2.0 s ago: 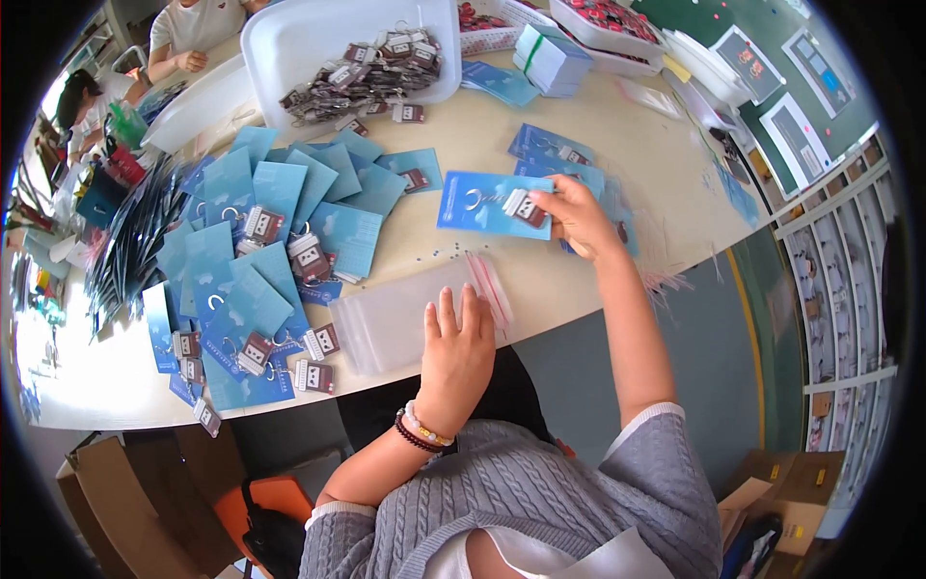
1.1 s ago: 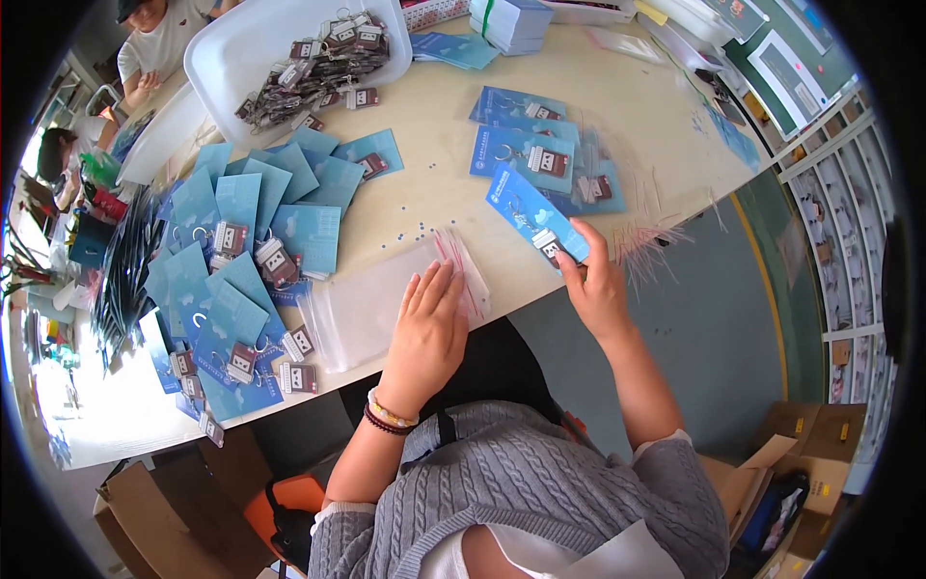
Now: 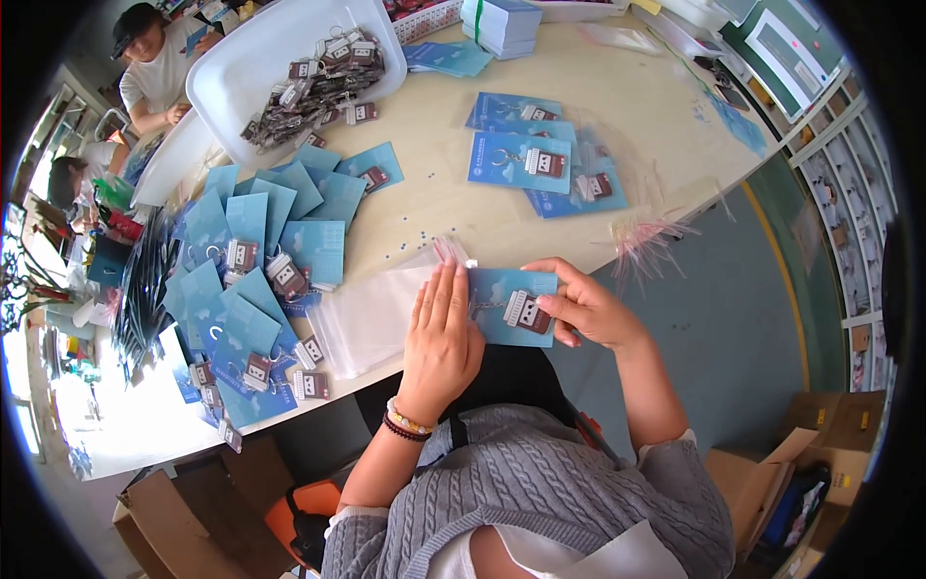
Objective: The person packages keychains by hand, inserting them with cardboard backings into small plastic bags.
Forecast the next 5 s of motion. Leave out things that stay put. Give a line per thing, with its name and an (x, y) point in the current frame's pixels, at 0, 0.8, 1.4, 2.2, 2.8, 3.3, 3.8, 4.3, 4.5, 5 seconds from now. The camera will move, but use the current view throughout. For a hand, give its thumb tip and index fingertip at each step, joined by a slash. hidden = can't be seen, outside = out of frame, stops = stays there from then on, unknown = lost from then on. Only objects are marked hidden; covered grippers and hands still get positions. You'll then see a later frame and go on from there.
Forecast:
blue card with keychain: (499, 307) (474, 196) (538, 139) stops
blue card with keychain: (369, 169) (369, 169) (363, 177) (405, 137) (399, 140) (437, 160) (532, 251) (562, 269) (534, 292) (518, 293)
clear plastic bag: (412, 307) (484, 202) (545, 143) stops
left hand: (463, 321)/(463, 269) (575, 302)/(594, 236) unknown
right hand: (543, 300)/(526, 276) (546, 252)/(531, 218) (379, 192)/(363, 169) (438, 128)/(428, 139) (428, 154)/(424, 167) (489, 151)/(485, 140) (588, 247)/(574, 236) (622, 273)/(609, 259) (590, 291)/(579, 278) (574, 292)/(563, 280)

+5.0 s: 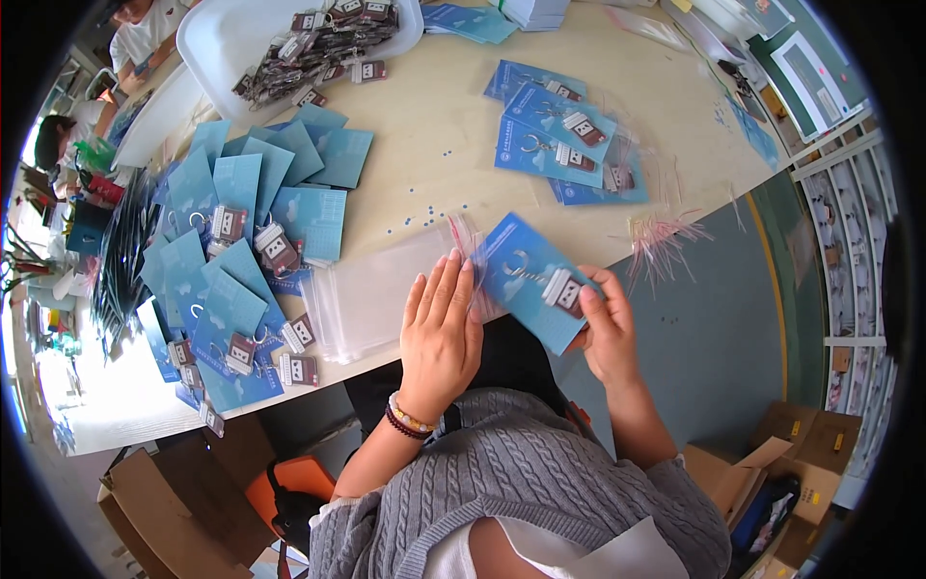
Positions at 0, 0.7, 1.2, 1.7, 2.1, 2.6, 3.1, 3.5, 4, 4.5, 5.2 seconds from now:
blue card with keychain: (532, 282) (518, 310) (467, 275) (546, 125) stops
blue card with keychain: hidden hidden hidden (247, 187) (247, 187) (223, 169) (230, 165) (276, 167) (305, 160) (361, 218) (544, 217)
clear plastic bag: (402, 292) (424, 293) (462, 275) (554, 129) stops
left hand: (471, 310)/(467, 262) (487, 322)/(494, 275) (533, 340)/(559, 297) (530, 332)/(536, 259) (482, 329)/(468, 279) (481, 322)/(463, 279) (486, 328)/(471, 285) (480, 333)/(463, 277) (260, 239)/(277, 205) (297, 225)/(314, 202) (480, 304)/(476, 270)
right hand: (589, 287)/(577, 271) (567, 298)/(550, 287) (539, 300)/(521, 266) (651, 123)/(650, 110) (261, 182)/(274, 144) (259, 182)/(271, 133) (267, 159)/(231, 104) (288, 126)/(293, 109) (365, 147)/(357, 142) (432, 252)/(406, 232) (605, 240)/(578, 223)

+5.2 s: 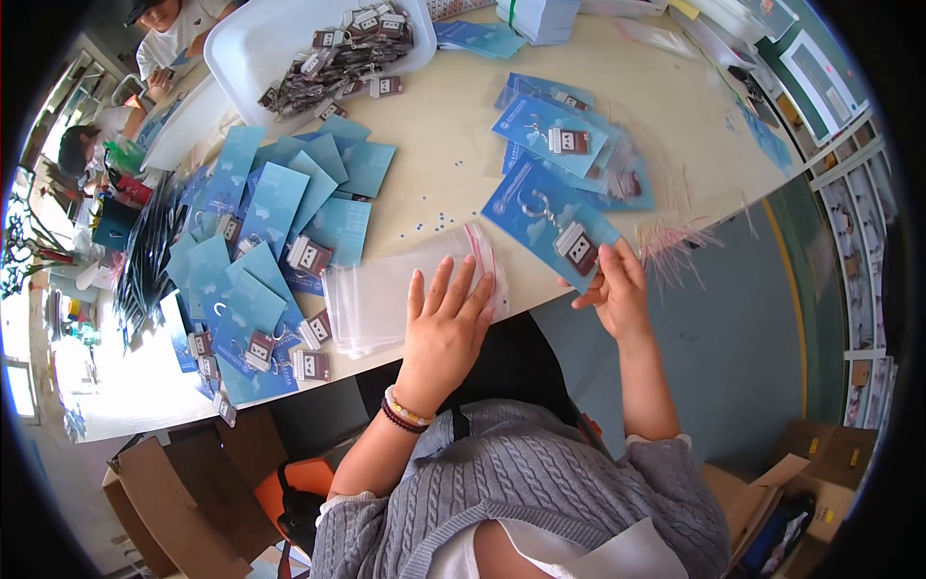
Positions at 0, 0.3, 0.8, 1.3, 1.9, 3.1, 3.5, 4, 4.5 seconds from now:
blue card with keychain: (550, 224) (566, 257) (553, 268) (510, 311) (514, 180) (531, 139) stops
blue card with keychain: (272, 207) (272, 207) (272, 207) (272, 207) (272, 207) (272, 207) (287, 250) (158, 186) (209, 183)
blue card with keychain: hidden hidden hidden hidden hidden (373, 154) (402, 160) stops
clear plastic bag: (412, 289) (412, 291) (414, 293) (421, 300) (522, 184) (540, 139) stops
left hand: (486, 308)/(484, 275) (465, 299)/(472, 275) (454, 299)/(459, 265) (479, 310)/(478, 267) (595, 307)/(619, 243) (419, 313)/(395, 271) (416, 304)/(392, 267) (385, 300)/(369, 263) (268, 145)/(284, 128)
right hand: (609, 245)/(583, 231) (626, 270)/(609, 251) (611, 288)/(599, 269) (562, 303)/(547, 282) (597, 209)/(580, 183) (389, 182)/(411, 166) (339, 237)/(328, 181) (304, 140)/(303, 129) (366, 144)/(345, 142)

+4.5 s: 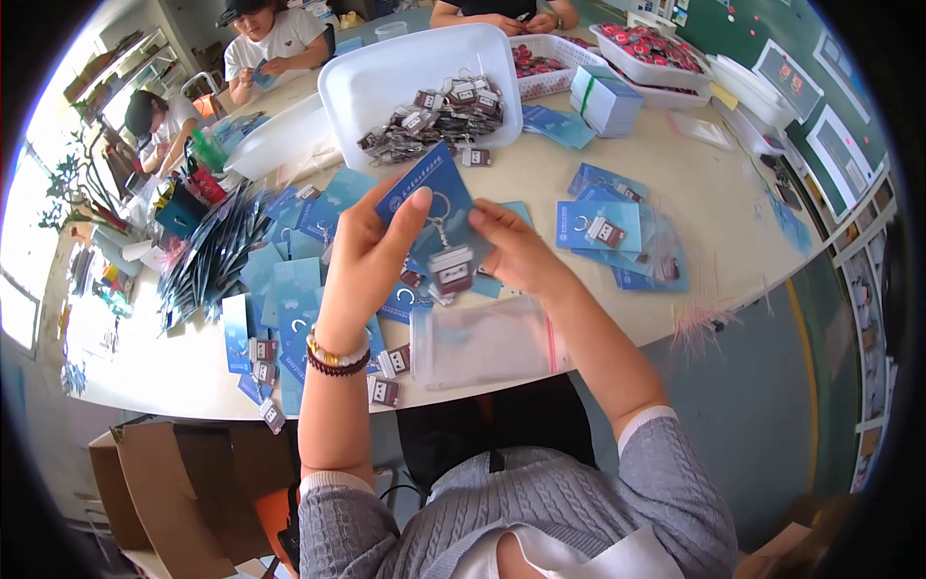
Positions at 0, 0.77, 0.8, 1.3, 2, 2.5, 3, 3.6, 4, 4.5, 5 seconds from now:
blue card with keychain: (434, 217) (518, 295) (519, 295) (513, 293) (612, 323) (609, 348) (582, 374) (542, 352) (591, 254) (590, 257) (617, 193)
bunch of bagged keychain cards: (622, 232) (622, 232) (622, 232) (622, 232) (622, 232) (622, 232) (622, 232) (622, 232) (622, 232) (622, 232) (627, 202)
clear plastic bag: (489, 340) (489, 340) (489, 340) (489, 340) (486, 343) (488, 345) (484, 351) (530, 348) (593, 257) (597, 259) (622, 197)
left hand: (423, 195)/(423, 182) (482, 260)/(480, 261) (486, 264)/(485, 268) (473, 262)/(482, 269) (539, 378)/(550, 355) (527, 361)/(531, 335) (534, 381)/(550, 343) (580, 393)/(602, 354) (641, 320)/(653, 265) (592, 270)/(582, 283) (635, 216)/(617, 216)
right hand: (477, 211)/(458, 205) (545, 303)/(530, 291) (546, 308)/(533, 293) (542, 339)/(548, 297) (651, 337)/(644, 322) (648, 362)/(640, 351) (620, 386)/(608, 376) (594, 361)/(578, 340) (639, 267)/(620, 244) (588, 199)/(600, 165) (610, 156)/(597, 177)

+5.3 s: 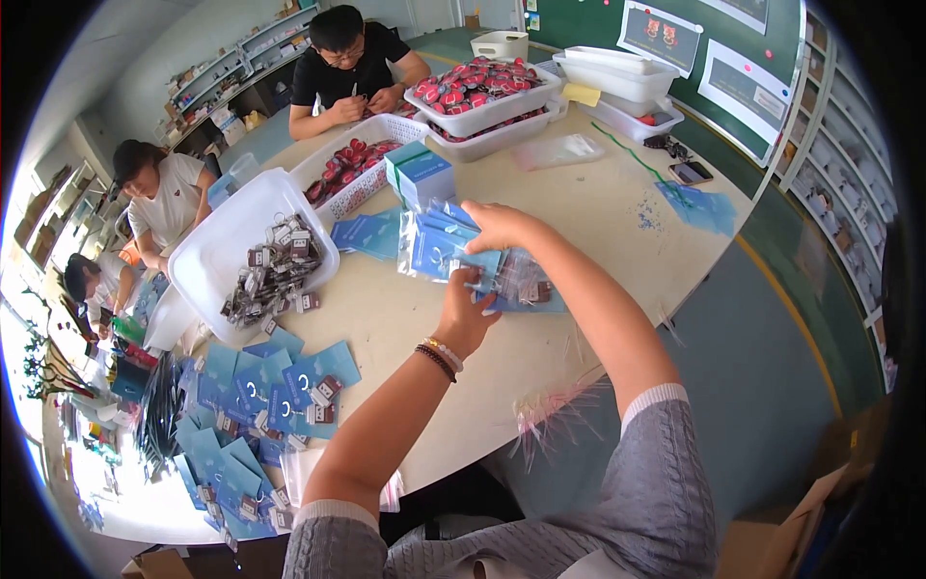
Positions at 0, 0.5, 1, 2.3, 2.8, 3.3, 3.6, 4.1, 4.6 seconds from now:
blue card with keychain: (321, 376) (321, 376) (321, 376) hidden (324, 376) (258, 427) (249, 421) (360, 421) (418, 472)
bunch of bagged keychain cards: (456, 249) (455, 270) (438, 291) (504, 225) (502, 232) stops
left hand: (462, 262)/(480, 272) (440, 272)/(470, 274) (417, 290)/(431, 298) (347, 349)/(340, 309) (366, 510)/(355, 476) (258, 410)/(274, 392) (237, 405)/(256, 383) (403, 502)/(363, 453) (392, 500)/(387, 471)
right hand: (468, 258)/(462, 216) (464, 301)/(460, 284) (539, 277)/(544, 236) (485, 212)/(491, 182) (345, 389)/(337, 340) (307, 405)/(303, 395) (322, 429)/(303, 411) (437, 419)/(433, 397) (497, 472)/(494, 453)

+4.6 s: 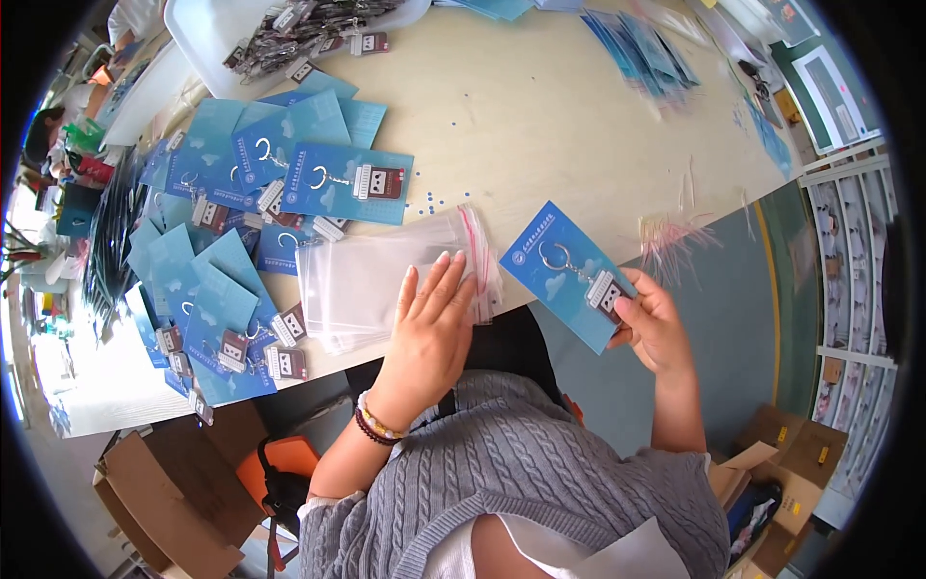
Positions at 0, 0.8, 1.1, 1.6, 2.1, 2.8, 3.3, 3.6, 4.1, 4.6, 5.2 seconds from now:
blue card with keychain: (569, 276) (560, 294) (511, 329) (461, 210) (510, 95) (510, 95) (510, 95) (510, 95) (510, 95) (510, 95) hidden
blue card with keychain: (347, 182) (347, 182) (347, 182) (347, 182) (347, 182) (461, 138) (568, 274) (520, 300) (503, 304) (462, 212) (489, 88)
clear plastic bag: (398, 281) (394, 286) (397, 286) (468, 214) (514, 99) (514, 99) (514, 99) (514, 99) (514, 99) (514, 99) hidden
clear plastic bag: hidden hidden hidden (379, 280) (379, 280) (365, 285) (391, 280) (388, 287) (423, 287) (467, 218) (497, 93)
left hand: (469, 324)/(471, 279) (447, 307)/(457, 266) (466, 319)/(473, 270) (572, 289)/(582, 235) (504, 331)/(495, 257) (456, 300)/(462, 264) (442, 297)/(453, 258) (448, 302)/(453, 255) (486, 330)/(496, 280) (574, 309)/(600, 256) (501, 329)/(486, 262)
right hand: (621, 296)/(606, 274) (612, 315)/(601, 295) (561, 341)/(545, 318) (560, 246)/(547, 218) (628, 95)/(620, 78) (525, 123)/(526, 122) (622, 278)/(608, 267) (574, 302)/(560, 288) (556, 283)/(532, 270) (550, 236)/(522, 216) (340, 166)/(352, 137)

